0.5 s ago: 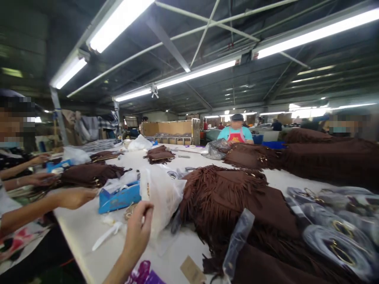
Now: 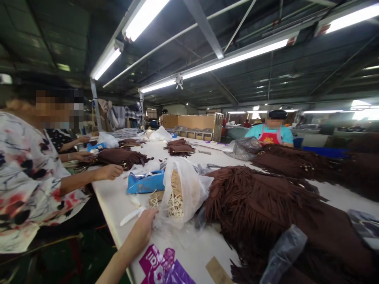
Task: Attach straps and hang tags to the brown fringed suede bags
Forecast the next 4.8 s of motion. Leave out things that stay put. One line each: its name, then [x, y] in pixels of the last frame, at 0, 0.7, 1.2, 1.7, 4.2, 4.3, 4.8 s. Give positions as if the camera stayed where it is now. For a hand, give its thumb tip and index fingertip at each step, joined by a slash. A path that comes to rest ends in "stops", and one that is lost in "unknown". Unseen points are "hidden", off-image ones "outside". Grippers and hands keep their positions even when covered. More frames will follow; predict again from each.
translucent white plastic bag of tags: [181, 197] [179, 194] [178, 194] [179, 197] [199, 194] stops
brown fringed suede bag: [290, 275] hidden hidden hidden outside outside outside
left hand: [147, 232]/[160, 218] [147, 240]/[161, 229] [151, 235]/[164, 230] [158, 230]/[165, 232] outside outside outside

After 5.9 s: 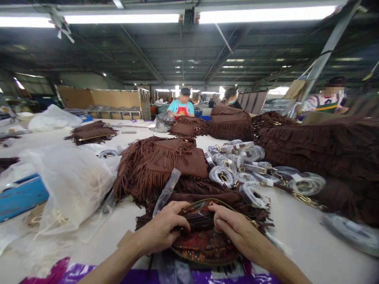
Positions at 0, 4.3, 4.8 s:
brown fringed suede bag: [201, 227] [219, 213] [224, 216]
left hand: [172, 233]/[191, 236] [179, 205]/[184, 207] [191, 204]/[191, 212]

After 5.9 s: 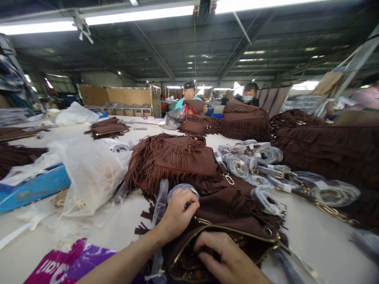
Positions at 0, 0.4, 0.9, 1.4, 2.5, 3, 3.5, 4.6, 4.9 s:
left hand: [196, 204]/[195, 211] [195, 204]/[194, 211] [192, 196]/[192, 205] [207, 249]/[210, 248] [176, 253]/[170, 255] [178, 251]/[173, 255] [185, 248]/[182, 256] [187, 240]/[186, 252] [185, 241]/[183, 251]
right hand: [203, 257]/[194, 258] [217, 261]/[210, 240] [214, 244]/[205, 239] [208, 244]/[213, 250] [190, 251]/[190, 262] [192, 251]/[191, 262] [192, 248]/[193, 261] [197, 245]/[197, 254] [196, 243]/[196, 253]

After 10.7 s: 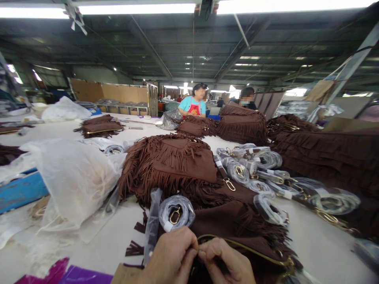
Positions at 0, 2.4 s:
brown fringed suede bag: [225, 246] [217, 241]
left hand: [192, 249]/[192, 260] [172, 253]/[184, 255]

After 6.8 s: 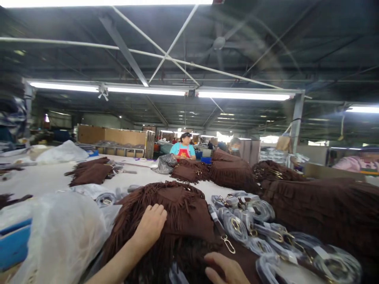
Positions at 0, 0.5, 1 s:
brown fringed suede bag: [172, 221] [176, 236] outside
left hand: [162, 217]/[164, 220] [170, 239]/[174, 238] unknown

